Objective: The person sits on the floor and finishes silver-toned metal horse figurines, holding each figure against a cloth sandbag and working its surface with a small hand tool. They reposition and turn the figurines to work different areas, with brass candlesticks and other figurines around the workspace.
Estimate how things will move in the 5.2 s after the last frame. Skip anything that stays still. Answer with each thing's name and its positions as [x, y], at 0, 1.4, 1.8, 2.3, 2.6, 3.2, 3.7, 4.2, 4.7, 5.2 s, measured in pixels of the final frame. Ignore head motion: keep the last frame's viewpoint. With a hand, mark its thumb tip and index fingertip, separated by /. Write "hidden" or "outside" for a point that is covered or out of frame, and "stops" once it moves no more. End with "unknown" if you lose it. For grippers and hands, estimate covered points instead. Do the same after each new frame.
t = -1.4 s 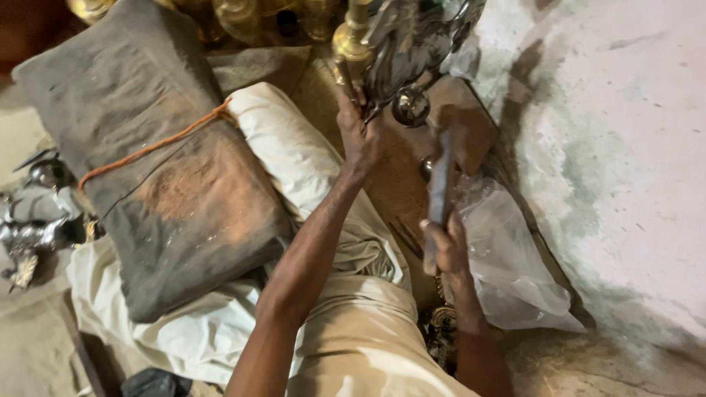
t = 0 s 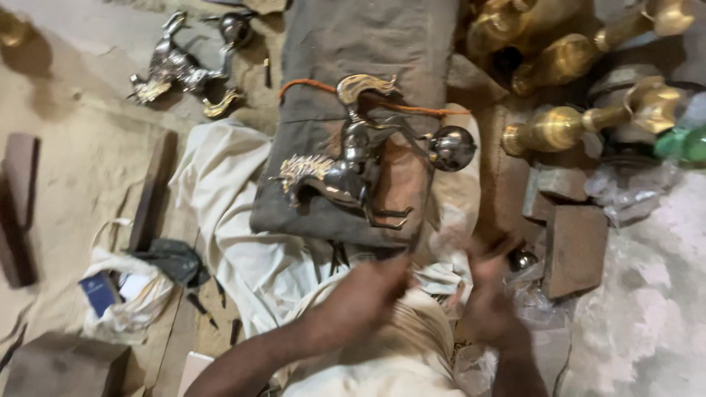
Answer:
silver horse figurine with gold mane on a ball: [359, 163] [359, 163] [359, 163] [348, 167] [349, 166] [355, 175] [369, 178] stops
small wooden-handled engraving tool: hidden [530, 214] [507, 207] hidden hidden hidden [424, 170] [431, 159] [432, 162] [436, 158]
left hand: [405, 288]/[406, 277] [172, 244]/[170, 237] [293, 222]/[276, 171] [319, 207]/[321, 155] [321, 204]/[322, 151] [335, 220]/[329, 166] [352, 228]/[337, 178] stops
right hand: [456, 275]/[477, 237] [512, 211]/[518, 208] [505, 213]/[510, 205] outside outside [512, 303]/[508, 292] [404, 172]/[411, 166] [405, 160]/[413, 155] [401, 163]/[411, 156] [398, 161]/[406, 156]

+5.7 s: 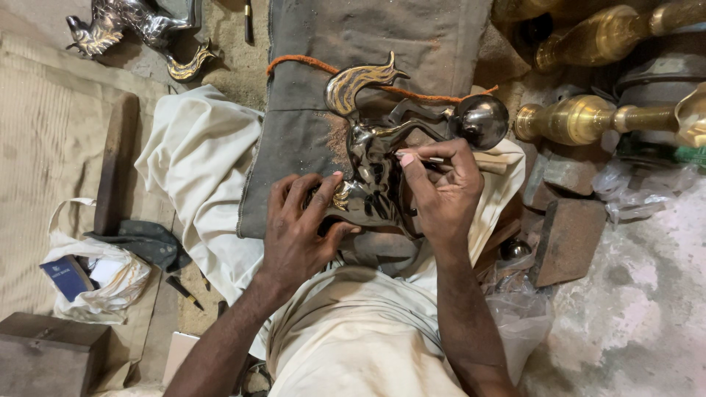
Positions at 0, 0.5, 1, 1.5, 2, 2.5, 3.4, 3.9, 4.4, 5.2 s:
small wooden-handled engraving tool: [452, 161] [457, 154] [455, 159] [454, 183] [453, 197] [446, 202] [461, 223] [462, 231] [476, 175] [443, 143]
left hand: [353, 229]/[338, 174] [351, 229]/[336, 175] [350, 229]/[337, 174] [351, 228]/[336, 174] [348, 228]/[335, 174] [352, 228]/[335, 174] [349, 230]/[336, 175] [352, 229]/[336, 175] [361, 231]/[340, 186] [372, 234]/[338, 197]
right hand: [409, 157]/[419, 152] [406, 154]/[414, 154] [407, 164]/[414, 162] [413, 180]/[419, 179] [412, 192]/[418, 191] [410, 199]/[416, 199] [414, 230]/[418, 227] [419, 246]/[420, 239] [436, 172]/[449, 168] [403, 128]/[419, 126]

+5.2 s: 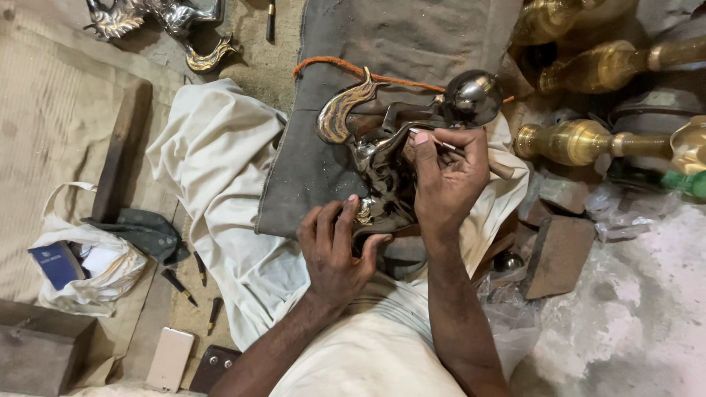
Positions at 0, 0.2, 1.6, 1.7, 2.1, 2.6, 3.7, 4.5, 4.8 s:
small wooden-handled engraving tool: [461, 152] [462, 152] [453, 158] stops
right hand: [423, 135]/[439, 135] [423, 135]/[438, 135] [411, 155]/[422, 154] [411, 155]/[423, 154] [409, 159]/[421, 154] [407, 161]/[417, 159] [412, 140]/[426, 138] [408, 153]/[418, 150] [406, 158]/[418, 153]

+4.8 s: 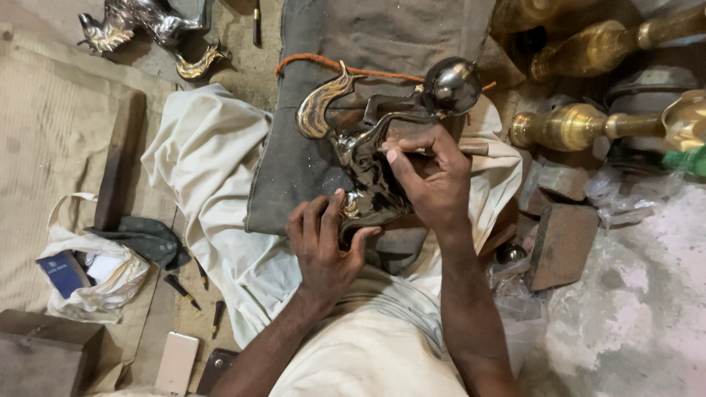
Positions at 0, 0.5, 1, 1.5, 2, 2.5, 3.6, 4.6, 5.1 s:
silver horse figurine with gold mane on a ball: [371, 171] [369, 169] [370, 169] [369, 169] [369, 168] [371, 168] [365, 158] [295, 123] [319, 89]
small wooden-handled engraving tool: [436, 149] [435, 141] [430, 130] [443, 152] [448, 177] [452, 178] [463, 183] [432, 65] [449, 97]
left hand: [372, 229]/[339, 191] [372, 229]/[338, 191] [371, 229]/[337, 190] [373, 230]/[337, 192] [371, 229]/[337, 191] [371, 228]/[337, 191] [371, 227]/[328, 188] [215, 168]/[147, 125] [243, 64]/outside
right hand: [392, 151]/[404, 146] [391, 156]/[398, 149] [392, 158]/[394, 148] [401, 173]/[407, 163] [408, 186]/[416, 180] [413, 192]/[418, 187] [422, 196]/[424, 183] [389, 78]/[395, 63] [420, 98]/[427, 86]

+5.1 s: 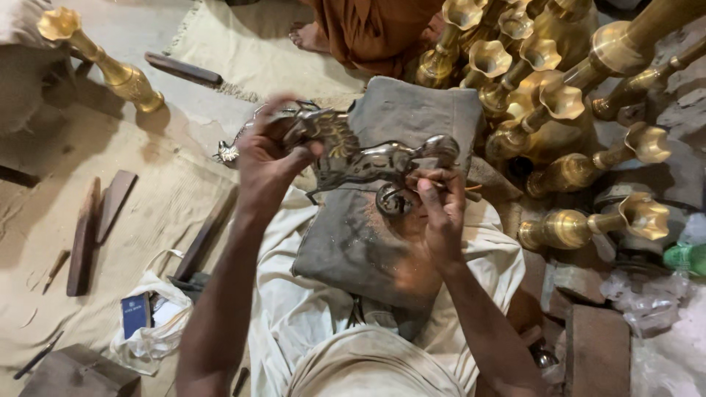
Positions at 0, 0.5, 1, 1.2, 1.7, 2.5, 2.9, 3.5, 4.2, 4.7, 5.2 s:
silver horse figurine with gold mane on a ball: [359, 163] [404, 166] [414, 175] [412, 172] [406, 168] [398, 168] [386, 153] [372, 143] [366, 139] [362, 133] [360, 132]
small wooden-handled engraving tool: [443, 183] [495, 177] [507, 155] [504, 146] [497, 141] [488, 166] [479, 152] [452, 147] [449, 143] [443, 148] [437, 158]
left hand: [321, 148]/[301, 99] [398, 151]/[390, 132] [413, 165]/[408, 145] [412, 162]/[408, 143] [407, 157]/[404, 139] [388, 151]/[382, 135] [370, 127]/[364, 114] [355, 107]/[346, 95] [346, 101]/[336, 91] [340, 95]/[328, 87] [339, 92]/[326, 87]
right hand: [424, 183]/[429, 177] [453, 170]/[461, 161] [457, 163]/[460, 154] [457, 154]/[467, 150] [452, 152]/[464, 149] [443, 170]/[455, 166] [436, 155]/[449, 150] [417, 140]/[426, 137] [410, 142]/[422, 138] [406, 143]/[420, 141] [403, 150]/[417, 148]

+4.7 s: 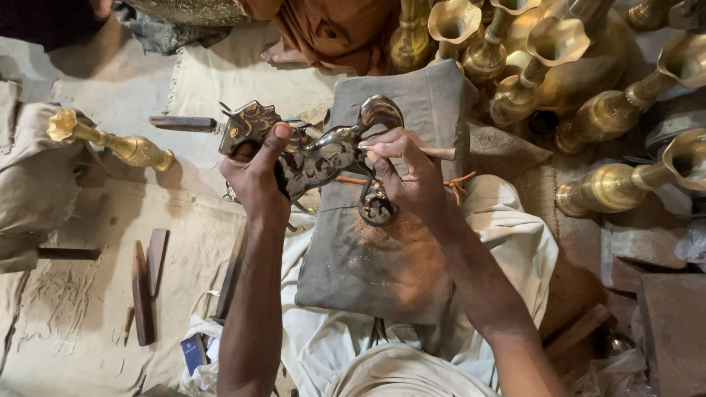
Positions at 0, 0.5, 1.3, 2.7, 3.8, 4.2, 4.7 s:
silver horse figurine with gold mane on a ball: [320, 158] [319, 156] [324, 152] [348, 163] [347, 163] [336, 161] [327, 152]
small wooden-handled engraving tool: [408, 150] [408, 161] [415, 172] [435, 97] [435, 109] [426, 117] [415, 130]
left hand: [281, 129]/[270, 123] [281, 125]/[270, 122] [288, 119]/[276, 111] [332, 132]/[325, 117] [327, 131]/[316, 117] [314, 124]/[299, 110] [294, 111]/[288, 109]
right hand: [368, 155]/[379, 150] [370, 161]/[381, 157] [377, 174]/[385, 169] [392, 120]/[402, 111] [391, 134]/[399, 127] [385, 139]/[392, 132] [377, 140]/[385, 134]

